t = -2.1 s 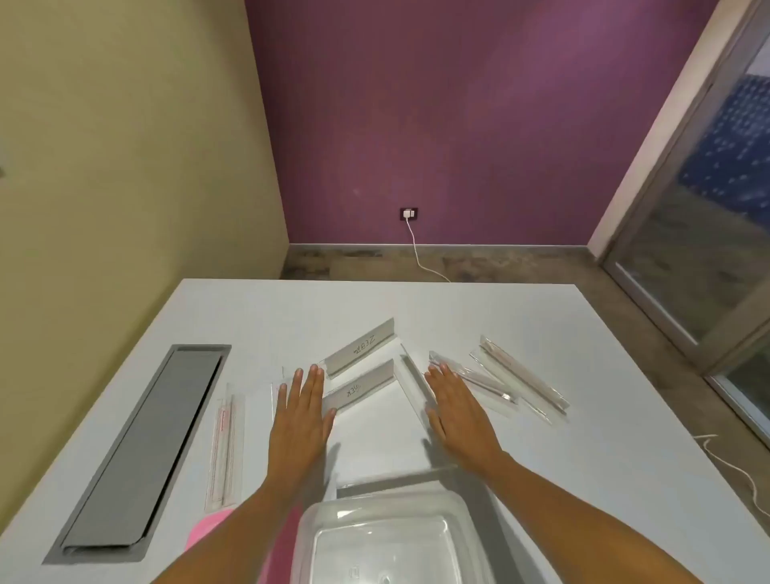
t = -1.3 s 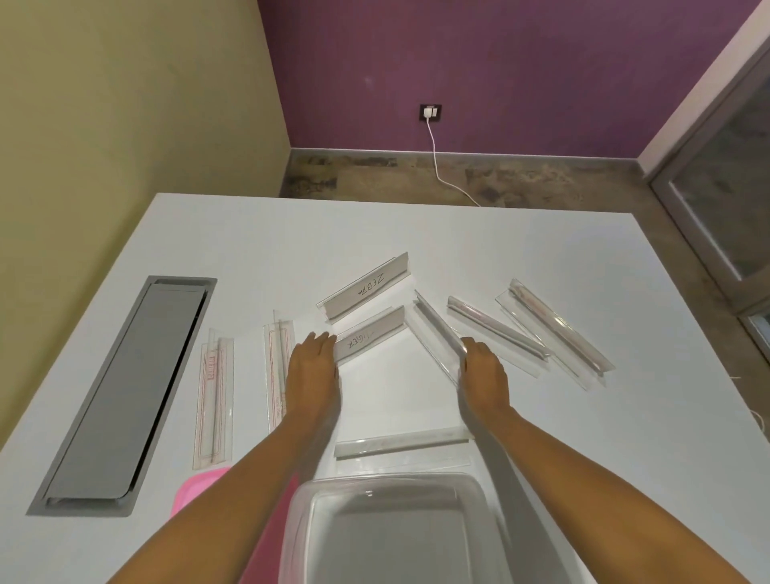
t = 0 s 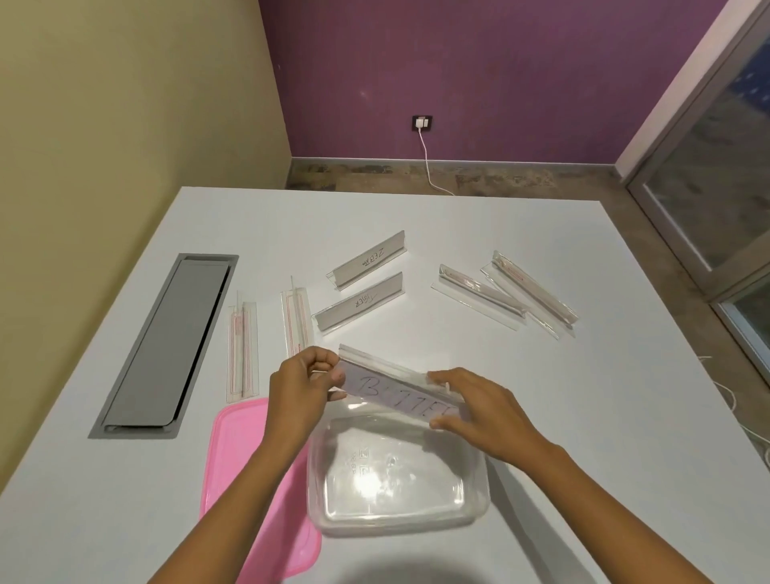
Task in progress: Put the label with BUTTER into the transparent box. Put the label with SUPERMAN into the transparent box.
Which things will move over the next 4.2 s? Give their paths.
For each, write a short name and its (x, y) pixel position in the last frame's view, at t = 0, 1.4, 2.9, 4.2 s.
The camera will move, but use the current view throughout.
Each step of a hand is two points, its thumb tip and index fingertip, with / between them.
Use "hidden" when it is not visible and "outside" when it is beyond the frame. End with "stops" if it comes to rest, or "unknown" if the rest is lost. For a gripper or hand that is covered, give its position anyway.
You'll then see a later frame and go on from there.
clear label holder marked BUTTER: (397, 388) (381, 447) (391, 450) hidden
clear label holder marked SUPERMAN: (404, 381) (404, 381) (403, 362) (386, 443)
left hand: (338, 375)/(338, 366) (319, 423)/(320, 403) (346, 374)/(346, 377) (318, 444)/(315, 411)
right hand: (430, 421)/(430, 374) (445, 460)/(425, 430) (453, 371)/(450, 373) (428, 448)/(419, 423)

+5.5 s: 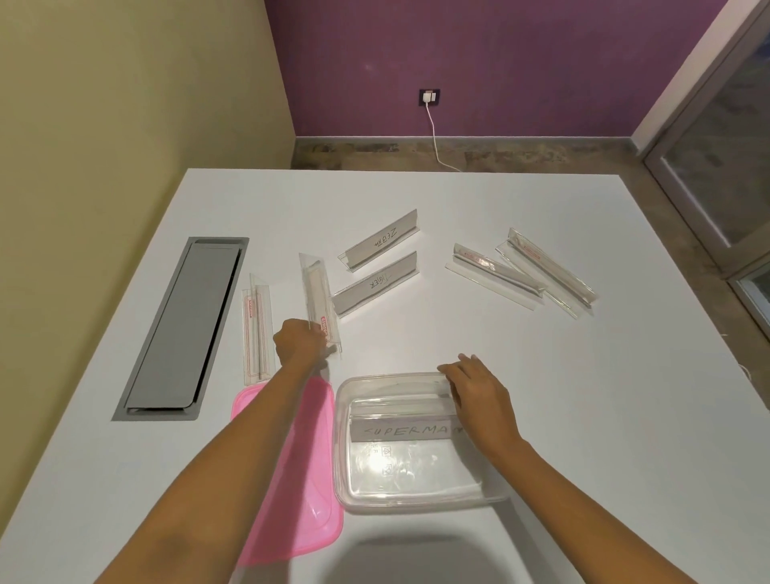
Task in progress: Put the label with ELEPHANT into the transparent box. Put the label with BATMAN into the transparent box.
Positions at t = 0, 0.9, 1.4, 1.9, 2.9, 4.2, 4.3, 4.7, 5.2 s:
clear label holder marked ELEPHANT: (320, 302) (389, 385) (403, 429) (401, 427) (405, 427) hidden hidden hidden hidden
clear label holder marked BATMAN: (259, 331) (259, 331) (259, 331) (259, 331) (257, 325) (396, 425) (396, 424) (399, 425) (408, 426)
left hand: (309, 332)/(317, 337) (335, 365)/(359, 373) (348, 396)/(349, 371) (347, 401)/(347, 372) (249, 358)/(250, 362) (331, 388)/(344, 370) (337, 392)/(344, 374) (345, 394)/(346, 378) (347, 377)/(336, 362)
right hand: (461, 396)/(447, 377) (423, 394)/(409, 342) (432, 433)/(421, 392) (431, 426)/(419, 393) (459, 385)/(438, 366) (417, 441)/(407, 389) (418, 437)/(408, 389) (420, 430)/(407, 395) (431, 401)/(418, 379)

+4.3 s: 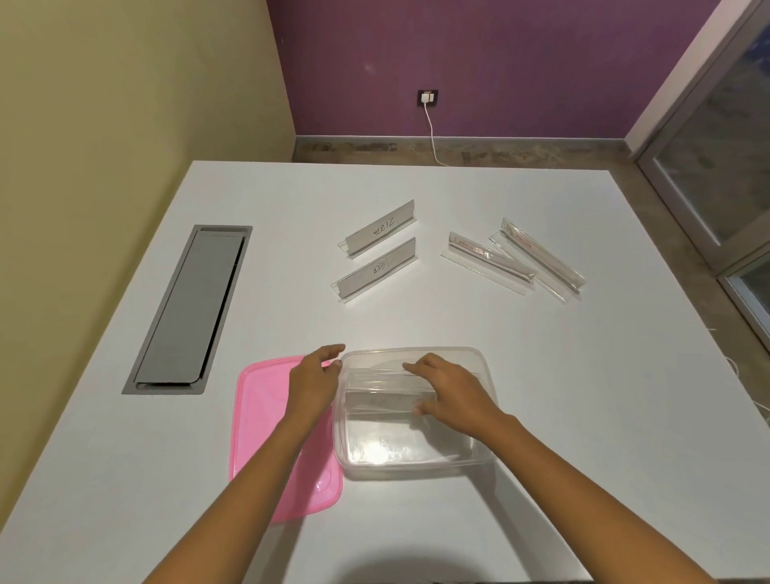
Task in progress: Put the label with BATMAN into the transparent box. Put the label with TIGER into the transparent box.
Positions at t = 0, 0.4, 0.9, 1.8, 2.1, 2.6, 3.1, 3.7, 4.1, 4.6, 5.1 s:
clear label holder marked BATMAN: (392, 395) (395, 398) (408, 399) stops
clear label holder marked TIGER: (377, 269) (377, 269) (377, 269) (386, 261) (392, 256) (424, 259) (409, 353) (403, 434) (406, 441) (413, 445) (413, 445)
left hand: (337, 362)/(344, 347) (344, 365)/(345, 352) (347, 350)/(337, 337) (349, 278)/(354, 270) (353, 275)/(360, 273) (418, 312)/(424, 300) (346, 334)/(352, 320) (340, 369)/(344, 350) (338, 369)/(345, 350) (371, 349)/(377, 339) (384, 346)/(393, 343)
right hand: (413, 406)/(404, 362) (415, 401)/(403, 369) (425, 372)/(413, 351) (439, 343)/(437, 347) (428, 343)/(426, 333) (442, 305)/(439, 296) (438, 405)/(437, 363) (458, 428)/(436, 406) (455, 418)/(435, 412) (489, 295)/(480, 292) (515, 272)/(511, 262)

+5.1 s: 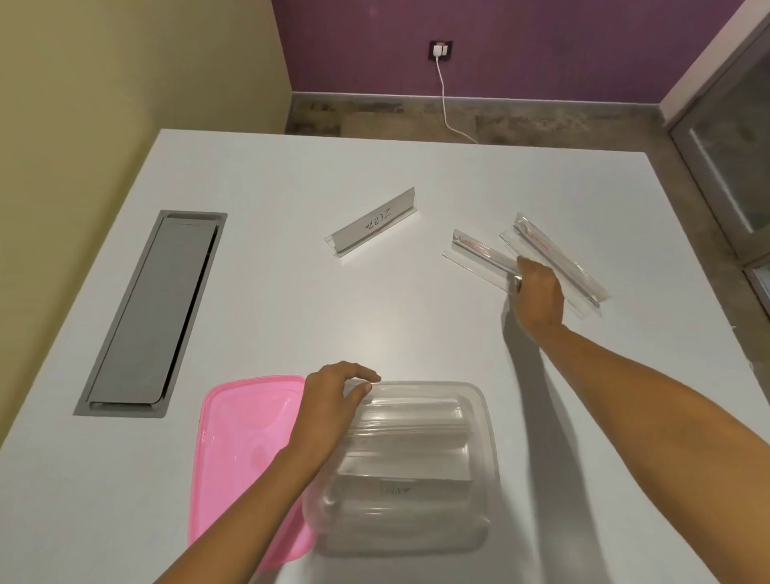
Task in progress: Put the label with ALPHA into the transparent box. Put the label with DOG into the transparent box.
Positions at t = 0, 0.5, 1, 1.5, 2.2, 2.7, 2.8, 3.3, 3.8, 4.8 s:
clear label holder marked ALPHA: (488, 261) (492, 281) (452, 316) (394, 399) (390, 478) (386, 489) (387, 487) (396, 492) stops
clear label holder marked DOG: (561, 259) (561, 259) (561, 259) (561, 259) (561, 259) (561, 259) (561, 259) (561, 259) (556, 258) (552, 282)
left hand: (367, 382)/(377, 379) (375, 381)/(380, 380) (379, 352)/(390, 348) (341, 380)/(358, 380) (299, 429)/(306, 412) (301, 445)/(310, 424) (301, 444)/(311, 424) (343, 423)/(350, 398) (409, 389)/(417, 375) (406, 377)/(418, 374)
right hand: (528, 285)/(524, 272) (526, 305)/(524, 298) (514, 357)/(504, 352) (425, 445)/(440, 400) (418, 498)/(413, 444) (414, 498)/(403, 460) (415, 490)/(412, 464) (458, 398)/(456, 399) (568, 301)/(573, 274) (601, 321)/(591, 318)

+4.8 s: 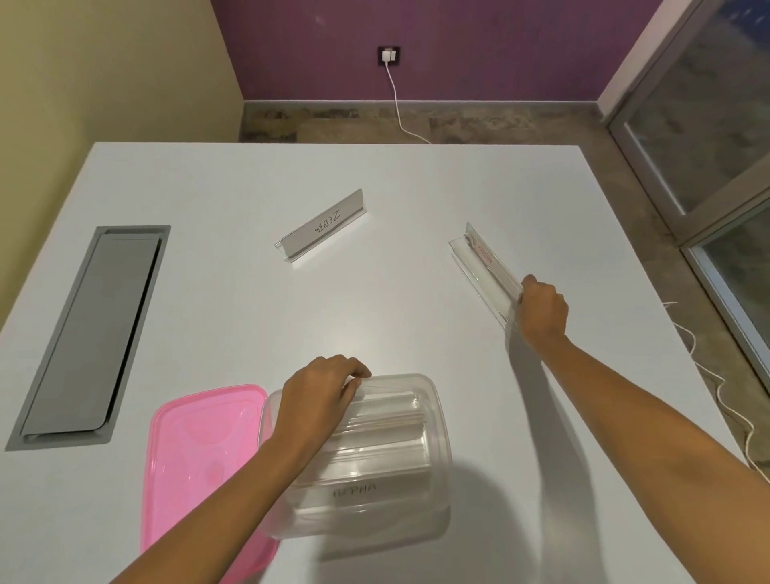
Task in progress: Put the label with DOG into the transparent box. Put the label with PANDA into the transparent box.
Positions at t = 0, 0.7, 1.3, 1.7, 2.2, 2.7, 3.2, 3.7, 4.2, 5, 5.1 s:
clear label holder marked DOG: (497, 271) (412, 315) (336, 407) (342, 469) (347, 486) (355, 494) stops
clear label holder marked PANDA: (490, 281) (490, 281) (490, 281) (490, 281) (490, 281) (490, 281) (487, 268) (489, 277) (418, 305) (340, 441) (337, 452)
left hand: (355, 373)/(368, 369) (322, 338)/(352, 348) (270, 421)/(276, 411) (246, 457)/(252, 430) (270, 437)/(275, 412) (298, 399)/(308, 378) (326, 380)/(332, 378) (325, 379)/(332, 377) (307, 345)/(328, 347) (282, 436)/(290, 431) (282, 446)/(287, 443)
right hand: (541, 304)/(532, 302) (481, 348)/(471, 337) (390, 438)/(384, 389) (386, 500)/(373, 447) (392, 495)/(376, 451) (419, 375)/(415, 372) (517, 297)/(521, 280) (525, 295)/(523, 299) (490, 331)/(487, 339) (379, 467)/(379, 398) (377, 476)/(373, 419)

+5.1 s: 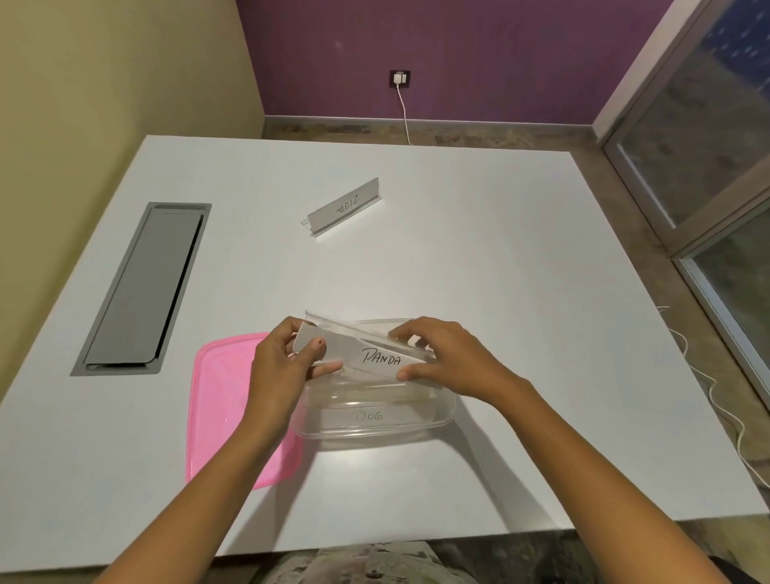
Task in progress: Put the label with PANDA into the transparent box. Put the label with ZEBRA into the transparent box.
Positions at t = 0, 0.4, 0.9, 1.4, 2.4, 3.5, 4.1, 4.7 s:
clear label holder marked PANDA: (365, 349) (362, 396) (365, 408) (372, 411) stops
clear label holder marked ZEBRA: (343, 206) (343, 206) (343, 206) (343, 206) (348, 216) (361, 256) (359, 339) (376, 380)
left hand: (322, 343)/(326, 339) (309, 345)/(294, 331) (289, 361)/(302, 333) (310, 327)/(316, 305) (324, 327)/(333, 310) (350, 324)/(318, 272) (330, 376)/(334, 319) (338, 395)/(364, 350)
right hand: (395, 376)/(392, 335) (396, 405)/(385, 369) (393, 414)/(379, 379) (376, 292)/(376, 297) (363, 212)/(353, 205) (368, 274)/(377, 270) (407, 325)/(425, 303) (434, 389)/(435, 349)

